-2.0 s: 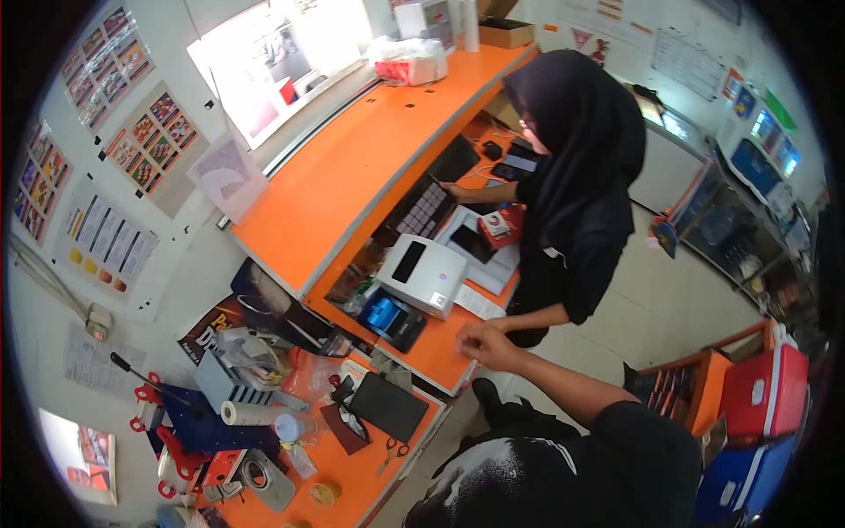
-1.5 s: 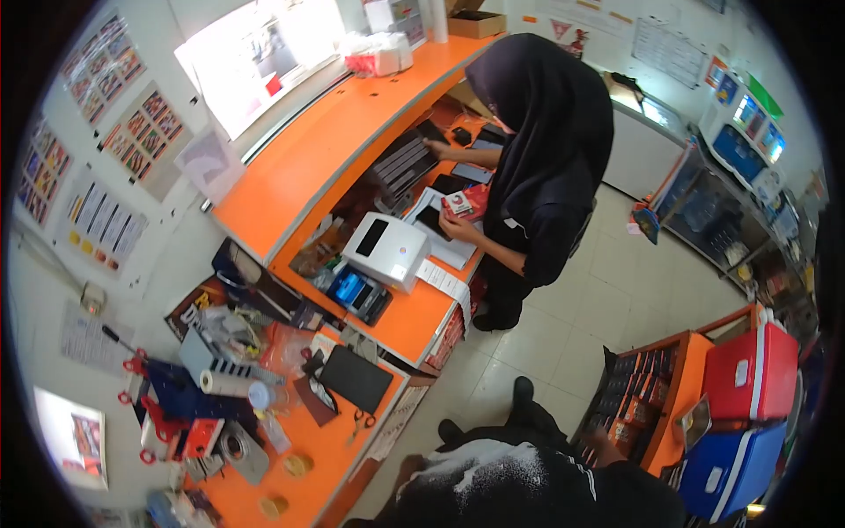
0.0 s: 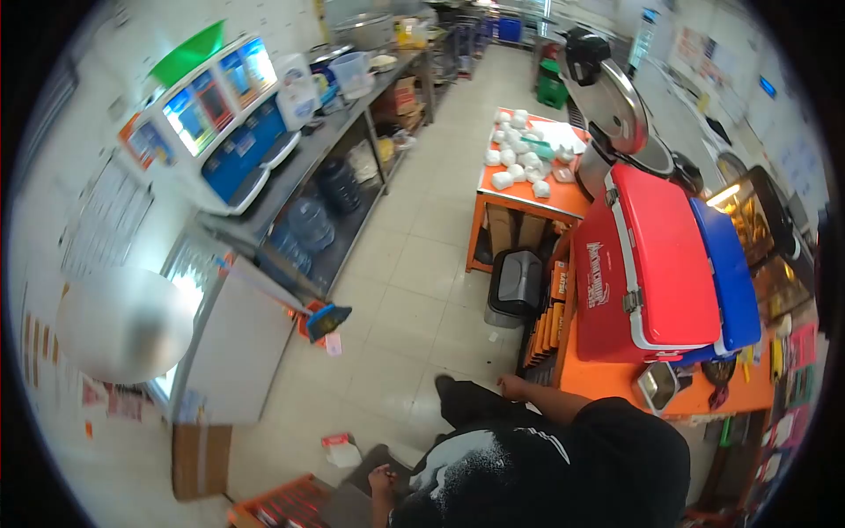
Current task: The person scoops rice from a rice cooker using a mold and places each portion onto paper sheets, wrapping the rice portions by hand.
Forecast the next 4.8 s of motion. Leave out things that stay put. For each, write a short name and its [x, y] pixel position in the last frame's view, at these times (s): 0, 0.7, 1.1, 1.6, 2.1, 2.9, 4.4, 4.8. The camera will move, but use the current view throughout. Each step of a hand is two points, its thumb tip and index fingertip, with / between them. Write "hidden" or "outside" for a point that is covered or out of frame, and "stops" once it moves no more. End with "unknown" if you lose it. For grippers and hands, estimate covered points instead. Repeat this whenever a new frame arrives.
teal rice mold scoop: [540, 150] [540, 150] [540, 150] [540, 150] [545, 151] [535, 101] [620, 157] [624, 148]
left hand: [386, 464]/[391, 464] [332, 41]/[402, 40] [377, 8]/[400, 12] outside [517, 21]/[526, 28] [564, 130]/[573, 137] [621, 129]/[634, 140] [621, 127]/[634, 138]
right hand: [501, 395]/[499, 386] [488, 176]/[489, 174] [486, 159]/[492, 161] [495, 137]/[493, 146] [540, 145]/[547, 148] [534, 91]/[536, 99] [617, 148]/[613, 149] [622, 137]/[619, 144]

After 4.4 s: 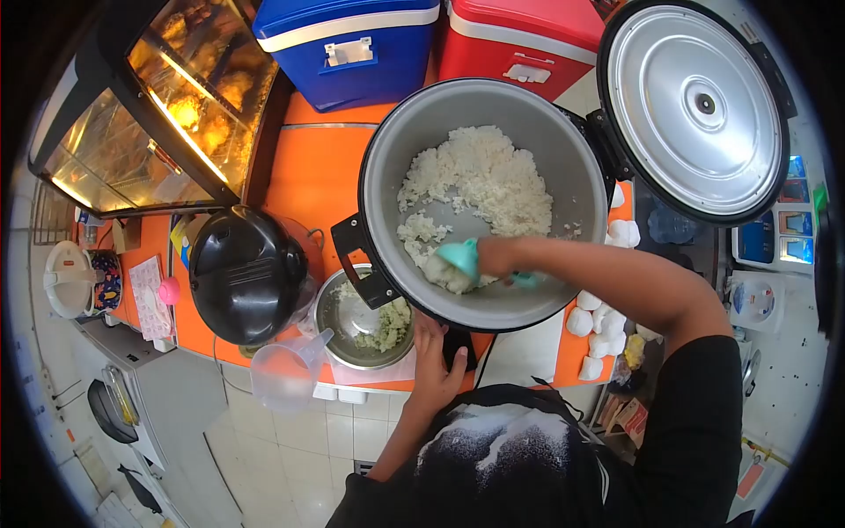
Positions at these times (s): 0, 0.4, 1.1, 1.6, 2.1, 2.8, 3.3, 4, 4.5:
teal rice mold scoop: [465, 259] [484, 248] [444, 262] [596, 302] [548, 346] [537, 338] [603, 267] stops
molded rice portion: hidden hidden [428, 272] [582, 299] hidden hidden [533, 350] stops
left hand: [459, 349]/[429, 307] [464, 351]/[434, 310] [462, 355]/[428, 306] [497, 369]/[506, 354] [527, 369]/[523, 333] [524, 371]/[510, 336] [531, 338]/[528, 331] [528, 345]/[529, 329] [522, 331]/[519, 316]
right hand: [485, 268]/[490, 267] [515, 251]/[505, 246] [475, 274]/[469, 272] [619, 330]/[617, 329] [559, 361]/[556, 354] [552, 353]/[557, 327] [587, 323]/[604, 303] [551, 372]/[553, 349] [551, 384]/[549, 360]

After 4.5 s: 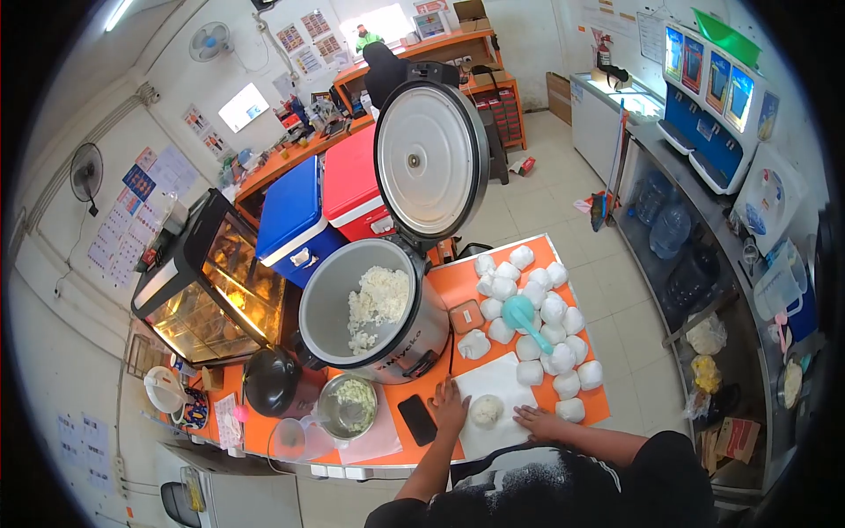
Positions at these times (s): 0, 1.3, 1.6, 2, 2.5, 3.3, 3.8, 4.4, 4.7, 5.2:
left hand: [464, 395]/[457, 384] [485, 421]/[475, 399] [460, 400]/[450, 382] [463, 400]/[462, 393] [457, 398]/[453, 387] [454, 425]/[453, 421] [453, 417]/[458, 404] [471, 426]/[470, 433] [458, 431]/[463, 435] [471, 411]/[469, 407]
right hand: [529, 440]/[514, 417] [471, 384]/[476, 364] [511, 427]/[510, 409] [523, 435]/[514, 416] [527, 432]/[517, 410] [495, 441]/[482, 418] [499, 435]/[486, 410] [498, 439]/[489, 412] [502, 425]/[500, 412] [500, 392]/[500, 389]

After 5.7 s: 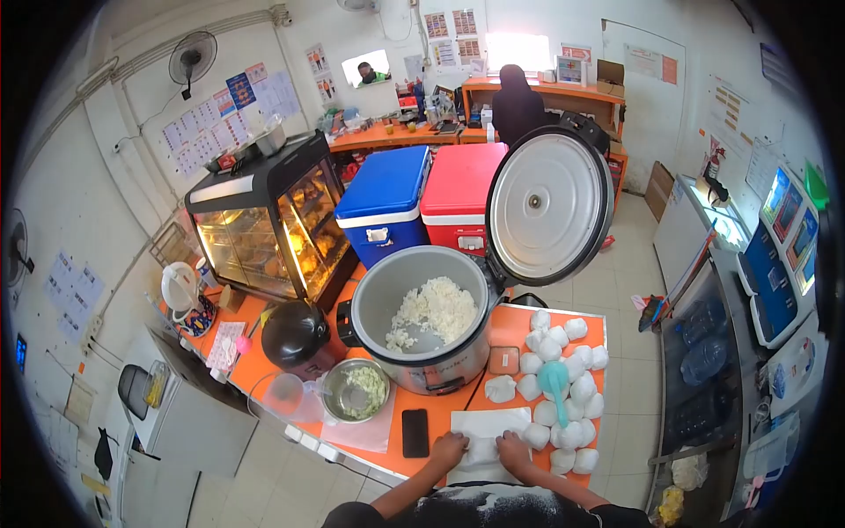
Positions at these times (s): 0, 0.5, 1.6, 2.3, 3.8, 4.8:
teal rice mold scoop: [554, 381] [554, 381] [554, 381] [554, 381] [552, 379] [441, 314]
left hand: [466, 448]/[463, 445] [460, 463]/[466, 455] [467, 460]/[476, 451] [483, 458]/[492, 444] [433, 414]/[429, 403] [423, 372]/[369, 357]
right hand: [500, 447]/[500, 445] [507, 457]/[504, 448] [498, 462]/[494, 456] [481, 456]/[497, 443] [548, 375]/[563, 363] [444, 303]/[439, 293]

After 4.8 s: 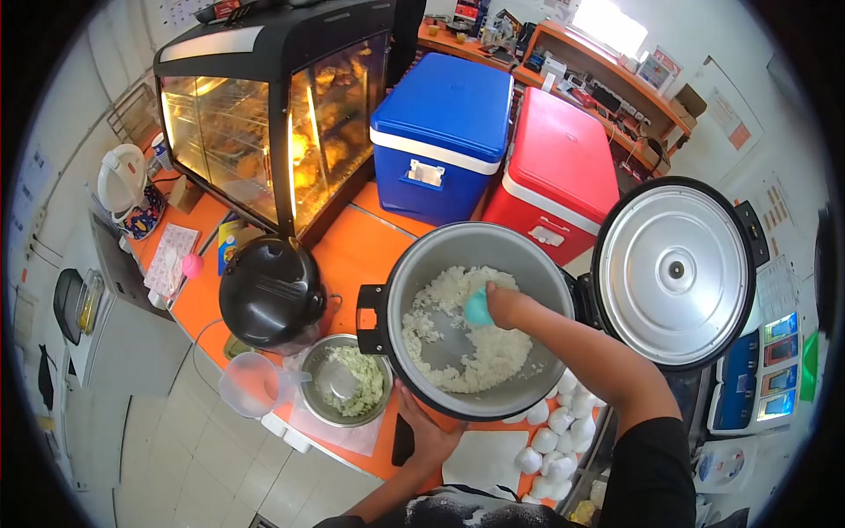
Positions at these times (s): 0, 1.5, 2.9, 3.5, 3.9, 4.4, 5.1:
teal rice mold scoop: [478, 309] [452, 382] [512, 467] [481, 467] [539, 401] stops
molded rice portion: hidden hidden [511, 464] [508, 477] [506, 483] stops
left hand: [472, 417]/[402, 386] [465, 424]/[417, 387] [457, 476]/[457, 447] [459, 493]/[464, 451] [461, 448]/[458, 436] [483, 494]/[491, 472] [466, 462]/[474, 446]
right hand: [497, 308]/[489, 286] [482, 381]/[477, 371] [530, 468]/[524, 474] [484, 477]/[499, 461] [548, 417]/[559, 405] [535, 472]/[532, 460] [513, 490]/[514, 479]

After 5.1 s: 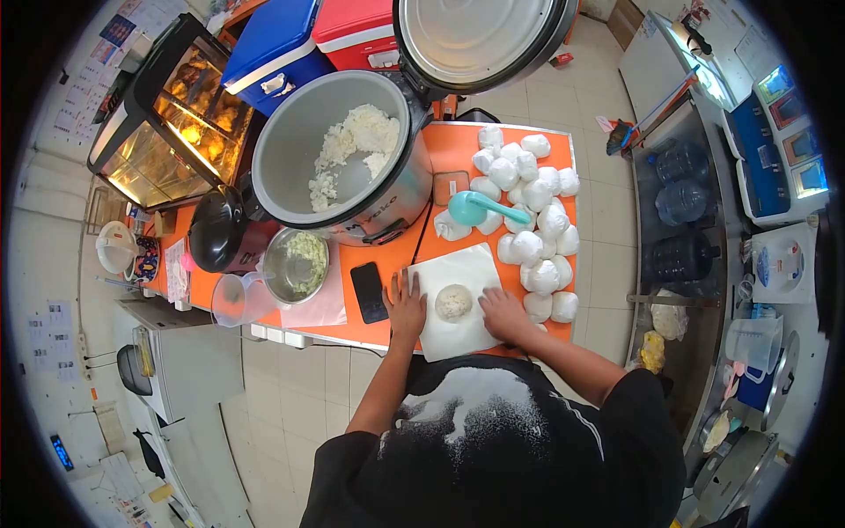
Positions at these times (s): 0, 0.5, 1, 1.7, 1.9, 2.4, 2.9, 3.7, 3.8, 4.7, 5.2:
white paper wrapping sheet: [457, 301] [457, 301] [458, 298] [461, 314] [458, 315] [458, 316] [453, 300] [458, 306] [457, 305] [453, 306] [475, 300]
left hand: [421, 295]/[416, 273] [426, 292]/[421, 281] [432, 300]/[426, 283] [414, 302]/[420, 295] [419, 306]/[421, 306] [434, 324]/[434, 332] [440, 307]/[433, 294] [437, 324]/[438, 310] [437, 318]/[436, 308] [447, 313]/[450, 298] [466, 317]/[460, 283]
right hand: [489, 315]/[484, 301] [498, 334]/[489, 308] [501, 328]/[493, 303] [466, 340]/[456, 308] [467, 338]/[460, 306] [471, 331]/[466, 308] [471, 290]/[467, 284] [482, 310]/[480, 301] [483, 302]/[481, 292] [462, 293]/[463, 287] [464, 322]/[456, 288]

